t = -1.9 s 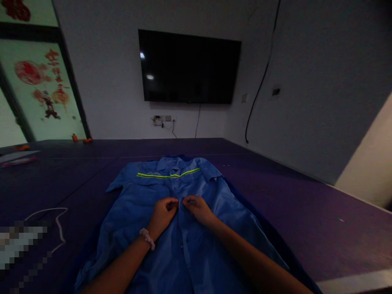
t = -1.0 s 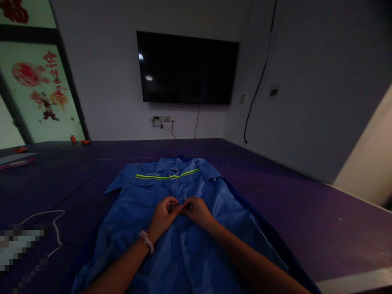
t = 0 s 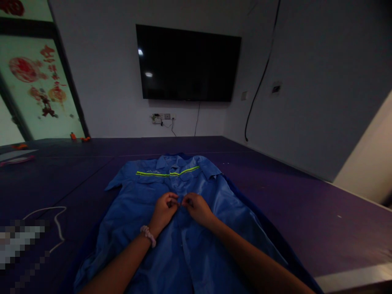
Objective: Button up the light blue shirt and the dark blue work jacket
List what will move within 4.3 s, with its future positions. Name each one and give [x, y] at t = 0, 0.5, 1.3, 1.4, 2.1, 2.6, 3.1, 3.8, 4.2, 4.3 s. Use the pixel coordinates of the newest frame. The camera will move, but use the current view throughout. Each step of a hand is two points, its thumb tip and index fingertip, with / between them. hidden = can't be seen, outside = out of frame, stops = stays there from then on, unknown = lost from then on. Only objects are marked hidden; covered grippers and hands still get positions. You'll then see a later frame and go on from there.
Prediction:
left hand: [178, 205]/[178, 198] [180, 208]/[181, 203] [175, 247]/[180, 249] [174, 247]/[182, 251] [181, 237]/[182, 234] [182, 236]/[184, 232] [184, 236]/[185, 238] [183, 235]/[181, 228] stops
right hand: [184, 204]/[182, 206] [184, 204]/[183, 206] [184, 251]/[189, 249] [184, 251]/[188, 243] [192, 234]/[187, 241] [190, 236]/[185, 238] [188, 239]/[185, 241] [186, 238]/[183, 239] [188, 235]/[185, 238] [188, 231]/[188, 236]

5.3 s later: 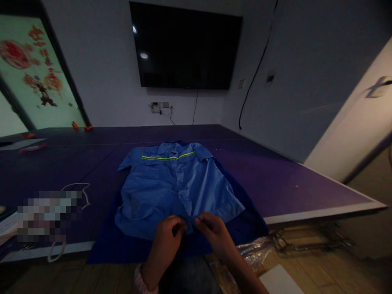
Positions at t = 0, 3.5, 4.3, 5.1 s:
light blue short-sleeved shirt: [181, 186] [181, 181] [174, 170] [283, 131]
left hand: [186, 226]/[189, 231] [164, 142]/[164, 143] [149, 150]/[148, 151] [245, 49]/[233, 62]

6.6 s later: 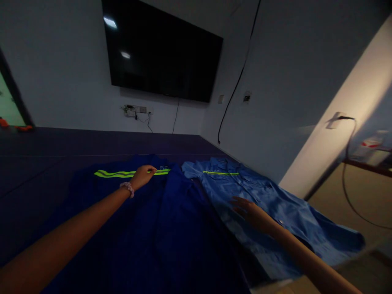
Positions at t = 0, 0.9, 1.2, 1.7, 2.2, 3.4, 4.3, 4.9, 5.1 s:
dark blue work jacket: [147, 225] [138, 219] [142, 214] stops
left hand: [155, 171]/[157, 173] [137, 180]/[139, 180] [139, 179]/[140, 181] [141, 178]/[142, 176] [140, 176]/[141, 177] [141, 178]/[141, 172] [139, 180]/[143, 172] stops
right hand: [233, 208]/[227, 202] [143, 180]/[144, 180] [144, 178]/[144, 180] [146, 177]/[144, 177] [146, 177]/[143, 177] [144, 177]/[144, 177] [141, 178]/[143, 179] [145, 179]/[145, 178] [146, 179]/[145, 179]

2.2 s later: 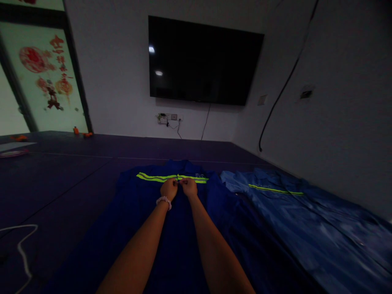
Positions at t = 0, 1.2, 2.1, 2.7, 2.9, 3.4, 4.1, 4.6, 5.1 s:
dark blue work jacket: [178, 227] [179, 226] [181, 225] [181, 225] [181, 226] [180, 232] outside outside outside
left hand: [176, 183]/[178, 184] [177, 185]/[178, 178] [175, 186]/[179, 178] [176, 187]/[182, 178] [176, 187]/[182, 178] [178, 182]/[179, 181] [175, 204]/[177, 196] [175, 203]/[175, 197] [177, 205]/[179, 199]
right hand: [182, 184]/[179, 184] [181, 184]/[180, 184] [177, 185]/[179, 186] [181, 186]/[181, 186] [182, 186]/[181, 186] [186, 182]/[184, 181] [181, 207]/[178, 205] [184, 204]/[180, 204] [184, 205]/[180, 205]

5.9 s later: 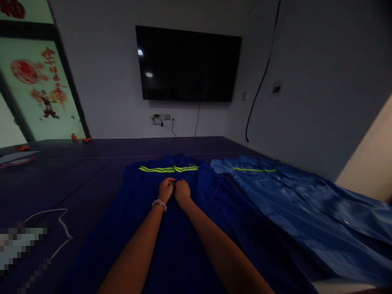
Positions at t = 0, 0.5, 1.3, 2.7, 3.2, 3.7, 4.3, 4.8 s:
dark blue work jacket: [176, 216] [176, 216] [177, 216] [179, 225] stops
left hand: [172, 185]/[176, 181] [174, 186]/[177, 181] [175, 188]/[177, 180] [179, 206]/[178, 209] [175, 206]/[178, 209] [177, 210]/[183, 208] [175, 210]/[183, 211] [178, 207]/[181, 212]
right hand: [180, 187]/[177, 187] [181, 188]/[180, 189] [181, 190]/[179, 189] [182, 209]/[179, 209] [183, 209]/[181, 211] [182, 210]/[180, 211] [184, 213]/[181, 210] [184, 211]/[184, 212]

